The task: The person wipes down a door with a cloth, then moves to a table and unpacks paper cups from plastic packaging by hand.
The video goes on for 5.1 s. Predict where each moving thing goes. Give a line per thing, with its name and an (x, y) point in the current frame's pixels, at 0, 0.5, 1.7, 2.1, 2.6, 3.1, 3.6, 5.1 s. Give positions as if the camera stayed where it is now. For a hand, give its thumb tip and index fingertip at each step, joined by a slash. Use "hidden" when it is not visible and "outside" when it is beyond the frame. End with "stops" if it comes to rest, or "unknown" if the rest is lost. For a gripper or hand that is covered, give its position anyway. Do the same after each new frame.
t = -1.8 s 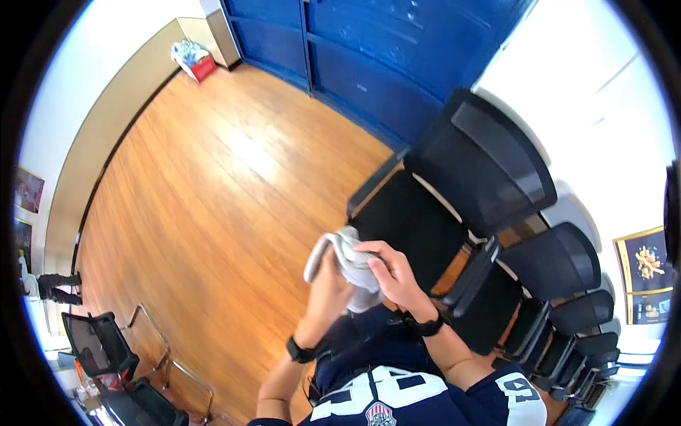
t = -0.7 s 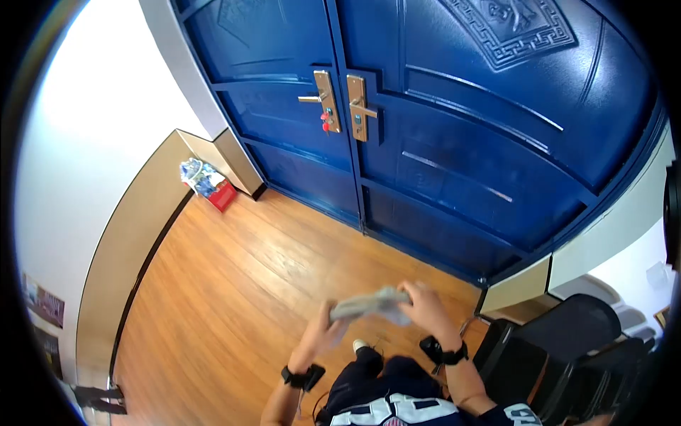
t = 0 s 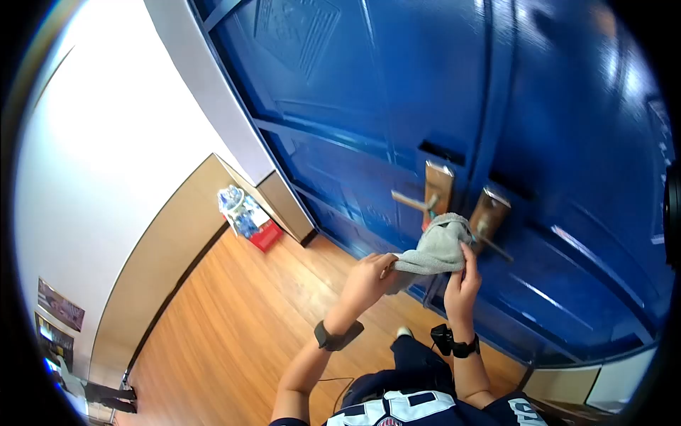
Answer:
gray cleaning cloth: (434, 250) (373, 158) (268, 117) (253, 92) (192, 42) (203, 45) (186, 74) (177, 33)
left hand: (394, 271)/(395, 260) (350, 147)/(351, 135) (259, 124)/(257, 112) (249, 104)/(248, 86) (190, 49)/(196, 30) (197, 49)/(204, 34) (188, 81)/(184, 75) (177, 38)/(178, 19)
right hand: (460, 261)/(460, 243) (372, 181)/(379, 157) (261, 124)/(261, 112) (248, 99)/(250, 88) (186, 47)/(194, 30) (198, 47)/(206, 33) (182, 77)/(185, 69) (172, 41)/(172, 23)

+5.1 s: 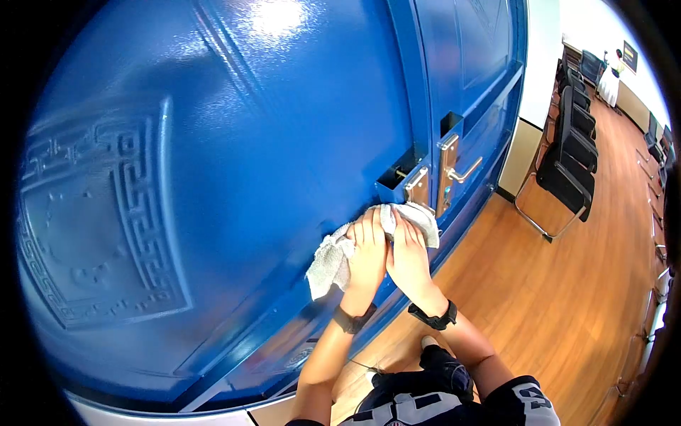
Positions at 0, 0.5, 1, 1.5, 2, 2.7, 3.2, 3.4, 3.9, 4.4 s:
gray cleaning cloth: (375, 234) (344, 256) (262, 332) (230, 352) (219, 317) (324, 122) (223, 91) (174, 145) (71, 294) (58, 306)
left hand: (382, 238)/(377, 209) (351, 270)/(340, 245) (272, 337)/(253, 331) (241, 353)/(220, 353) (241, 320)/(212, 311) (360, 125)/(356, 86) (263, 81)/(232, 43) (212, 141)/(169, 107) (90, 285)/(64, 299) unknown
right hand: (390, 243)/(397, 210) (356, 269)/(356, 240) (274, 342)/(261, 325) (244, 365)/(225, 353) (233, 334)/(211, 315) (358, 123)/(372, 90) (247, 60)/(280, 9) (186, 125)/(199, 58) (78, 298)/(46, 297) unknown

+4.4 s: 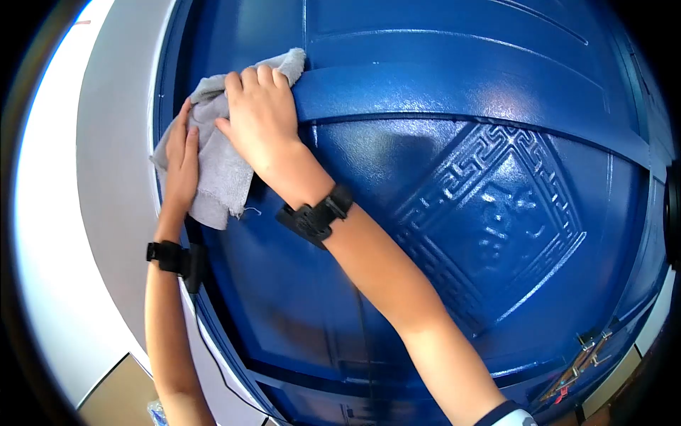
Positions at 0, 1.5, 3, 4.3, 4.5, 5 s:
gray cleaning cloth: (220, 144) (625, 145) (242, 132) (619, 217) (601, 293) (482, 373)
left hand: (195, 126)/(190, 102) (631, 159)/(631, 121) (227, 140)/(207, 91) (631, 208)/(636, 183) (608, 292)/(618, 273) (458, 390)/(473, 369)
right hand: (220, 117)/(234, 83) (635, 169)/(647, 132) (265, 105)/(253, 66) (646, 216)/(653, 197) (606, 290)/(621, 268) (483, 367)/(524, 340)

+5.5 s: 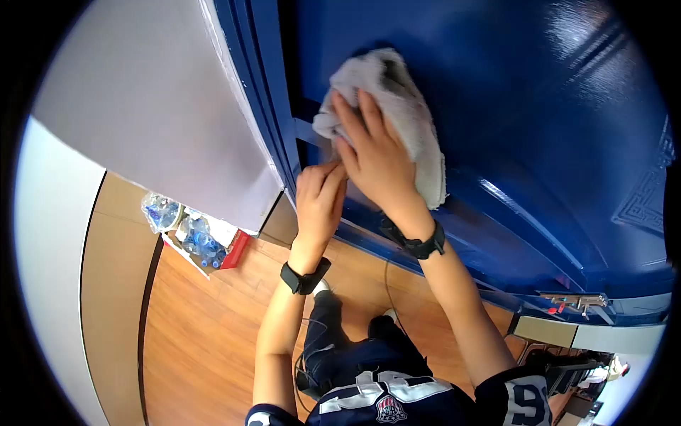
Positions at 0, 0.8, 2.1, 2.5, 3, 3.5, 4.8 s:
gray cleaning cloth: (385, 112) (373, 189) (473, 241) (418, 216) (530, 267) (483, 263) (430, 235)
left hand: (342, 179)/(345, 165) (367, 209)/(347, 192) (446, 238)/(461, 235) (395, 224)/(402, 214) (519, 272)/(534, 274) (470, 266)/(482, 266) (422, 256)/(423, 242)
right hand: (341, 144)/(336, 100) (355, 197)/(358, 183) (466, 238)/(486, 238) (411, 221)/(419, 217) (535, 271)/(549, 271) (480, 261)/(494, 263) (423, 248)/(428, 236)

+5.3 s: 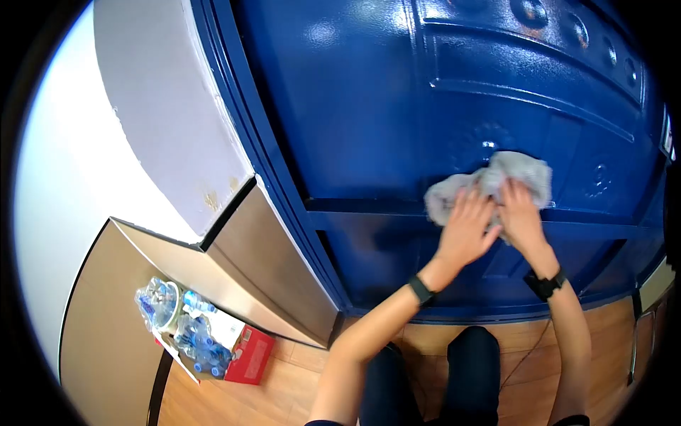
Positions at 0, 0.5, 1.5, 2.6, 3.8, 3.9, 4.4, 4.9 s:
gray cleaning cloth: (490, 186) (316, 130) (554, 29) (631, 185) (554, 203) (522, 198) (329, 175) (390, 186)
left hand: (498, 229)/(490, 202) (356, 169)/(322, 151) (555, 58)/(548, 9) (618, 212)/(633, 184) (544, 240)/(549, 209) (511, 237)/(512, 206) (335, 216)/(324, 199) (414, 232)/(403, 202)
right hand: (500, 207)/(503, 178) (316, 150)/(292, 131) (568, 33)/(582, 11) (637, 171)/(652, 167) (555, 186)/(589, 177) (519, 182)/(558, 168) (323, 193)/(327, 167) (410, 217)/(408, 207)

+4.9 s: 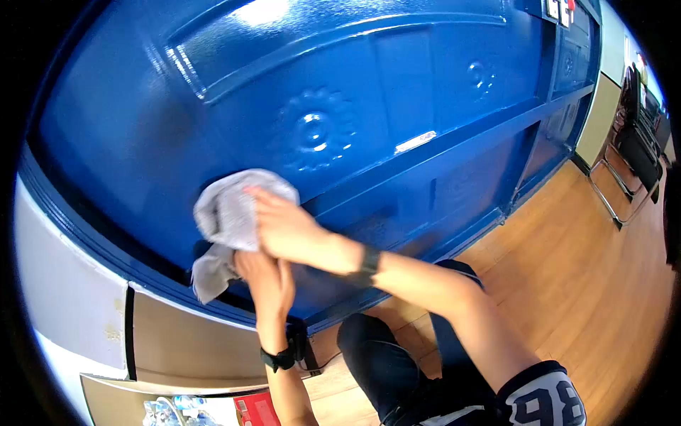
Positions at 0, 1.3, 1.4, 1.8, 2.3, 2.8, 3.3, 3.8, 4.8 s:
gray cleaning cloth: (236, 222) (524, 100) (507, 108) (344, 194) (238, 280) (272, 286) (340, 239) (478, 179) (366, 227)
left hand: (285, 253)/(257, 230) (538, 109)/(532, 102) (528, 115)/(520, 102) (374, 217)/(362, 187) (263, 304)/(252, 293) (277, 303)/(260, 296) (348, 261)/(339, 247) (485, 190)/(483, 167) (352, 284)/(359, 266)
right hand: (273, 240)/(268, 229) (529, 111)/(537, 101) (515, 119)/(525, 106) (371, 206)/(372, 178) (251, 291)/(238, 284) (288, 293)/(274, 287) (360, 245)/(349, 238) (486, 172)/(488, 146) (358, 255)/(351, 237)

